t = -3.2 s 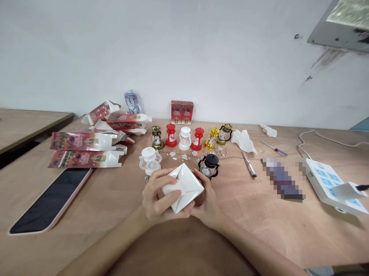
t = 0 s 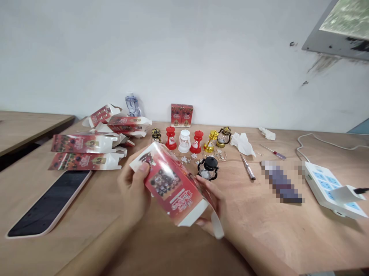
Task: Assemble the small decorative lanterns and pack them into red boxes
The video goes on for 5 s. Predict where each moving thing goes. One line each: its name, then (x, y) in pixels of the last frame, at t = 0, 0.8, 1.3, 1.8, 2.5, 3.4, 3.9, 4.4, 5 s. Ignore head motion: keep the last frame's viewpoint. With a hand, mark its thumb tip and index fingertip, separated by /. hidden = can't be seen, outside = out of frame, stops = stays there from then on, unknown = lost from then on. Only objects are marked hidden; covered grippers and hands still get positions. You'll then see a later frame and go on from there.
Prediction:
red printed cardboard box: (171, 186) (187, 185) (187, 178) (184, 179) (181, 184) (186, 183) (189, 182) (186, 186) (186, 185)
black mini lantern: (208, 170) (208, 170) (208, 170) (210, 169) (199, 164) (186, 179) (190, 184) (189, 182) hidden
right hand: (196, 225)/(207, 184) (191, 177)/(186, 174) (202, 162)/(199, 158) (205, 172)/(209, 155) (205, 156)/(204, 138) (194, 180)/(192, 173) (202, 169)/(195, 161) (187, 183)/(183, 158) (192, 185)/(179, 173)

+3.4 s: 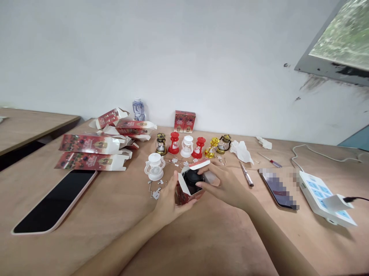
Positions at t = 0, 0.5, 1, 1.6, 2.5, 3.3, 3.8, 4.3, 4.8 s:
red printed cardboard box: (189, 186) (193, 185) (190, 188) (190, 187) (229, 126) (198, 123) stops
white mini lantern: (155, 166) (155, 166) (155, 166) (155, 166) (155, 166) (155, 166) (155, 166) (190, 170) (197, 179)
left hand: (192, 199)/(176, 169) (190, 200)/(192, 179) (191, 201)/(192, 178) (192, 200)/(181, 168) (191, 199)/(193, 177) (189, 205)/(197, 199) (189, 204)/(197, 200) (187, 187)/(186, 187) (179, 181)/(179, 177)
right hand: (199, 182)/(197, 176) (207, 172)/(201, 164) (194, 184)/(190, 161) (198, 186)/(187, 175) (236, 138)/(248, 105) (201, 124)/(207, 114) (147, 176)/(140, 163) (200, 175)/(195, 174) (184, 192)/(186, 179)

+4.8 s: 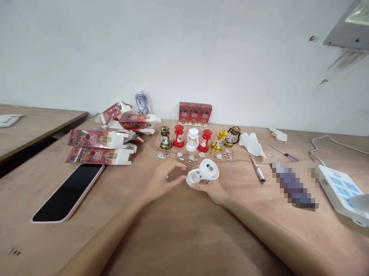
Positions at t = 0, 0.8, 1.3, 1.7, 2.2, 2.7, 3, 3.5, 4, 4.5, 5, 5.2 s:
white mini lantern: (202, 173) (192, 171) (191, 172) (191, 172) (190, 173) (187, 175) (185, 176) (184, 179) stops
silver button battery: hidden hidden hidden (159, 168) (169, 171) (175, 174) (179, 177) (180, 181) (181, 180) stops
left hand: (184, 176)/(184, 172) (167, 181)/(164, 183) (166, 178)/(163, 181) (165, 166)/(165, 171) (171, 169)/(167, 170) (175, 175)/(179, 170) (177, 179)/(181, 174) (179, 183)/(182, 182) (172, 180)/(181, 183) (162, 175)/(162, 173) (155, 176)/(156, 176) (156, 176)/(155, 178)
right hand: (189, 187)/(191, 173) (183, 176)/(186, 166) (184, 176)/(186, 168) (184, 176)/(186, 168) (185, 177)/(185, 168) (185, 178)/(185, 168) stops

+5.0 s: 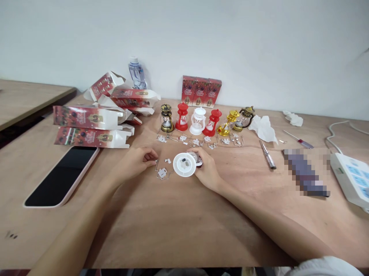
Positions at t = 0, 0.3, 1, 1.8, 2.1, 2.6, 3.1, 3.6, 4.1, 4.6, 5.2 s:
silver button battery: hidden hidden hidden (159, 151) (168, 153) (183, 170) (184, 167) (187, 163) (188, 162) (187, 163) hidden
silver button battery: (166, 160) (166, 160) (166, 160) (166, 160) hidden hidden hidden hidden (166, 161) (177, 161) (186, 163)
left hand: (156, 161)/(156, 161) (156, 161)/(155, 162) (153, 162)/(150, 163) (159, 148)/(158, 153) (169, 153)/(164, 152) (185, 171)/(182, 174) (180, 165)/(183, 167) (168, 153)/(168, 153) (166, 161)/(164, 163) (175, 159)/(173, 162) (182, 163)/(185, 165)

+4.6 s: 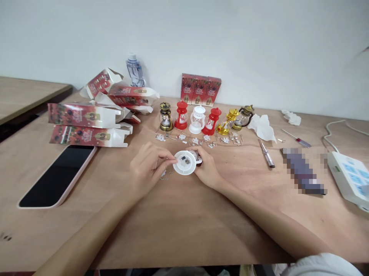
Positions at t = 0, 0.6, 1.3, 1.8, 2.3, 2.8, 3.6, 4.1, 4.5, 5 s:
small white battery cover: (161, 172) (161, 172) (161, 172) (161, 172) (163, 172) (159, 156) (176, 158) (179, 159) (180, 161) (182, 161)
silver button battery: (189, 162) hidden hidden (195, 155) (195, 156) (195, 156) (193, 158) stops
silver button battery: (187, 162) hidden hidden (193, 155) (194, 156) (194, 157) (191, 158) stops
silver button battery: (176, 160) (186, 162) (187, 161) (192, 156) (192, 157) (192, 157) (190, 159) stops
left hand: (175, 157)/(173, 161) (182, 162)/(185, 164) (178, 163)/(193, 164) (159, 150)/(168, 145) (167, 173)/(160, 168) (169, 158)/(165, 157) (182, 160)/(174, 159) (178, 160)/(181, 155) (180, 165)/(182, 157) (181, 164)/(181, 159)

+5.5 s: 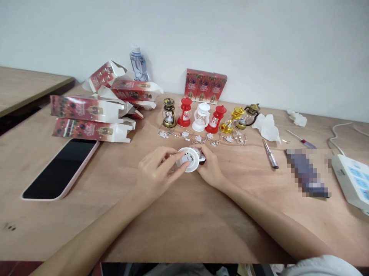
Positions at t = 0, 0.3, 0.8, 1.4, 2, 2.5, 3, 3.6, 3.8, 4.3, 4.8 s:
small white battery cover: (185, 159) (186, 160) (186, 160) (187, 159) (187, 159) (187, 161) (187, 162) (186, 161) (189, 163) (189, 165) (188, 168)
left hand: (185, 162)/(185, 156) (186, 163)/(185, 159) (186, 163)/(185, 159) (187, 163)/(185, 159) (187, 163)/(188, 156) (188, 163)/(188, 157) (188, 164)/(188, 158) (187, 163)/(187, 159) (190, 164)/(190, 160) (192, 165)/(184, 142) (189, 161)/(195, 157)

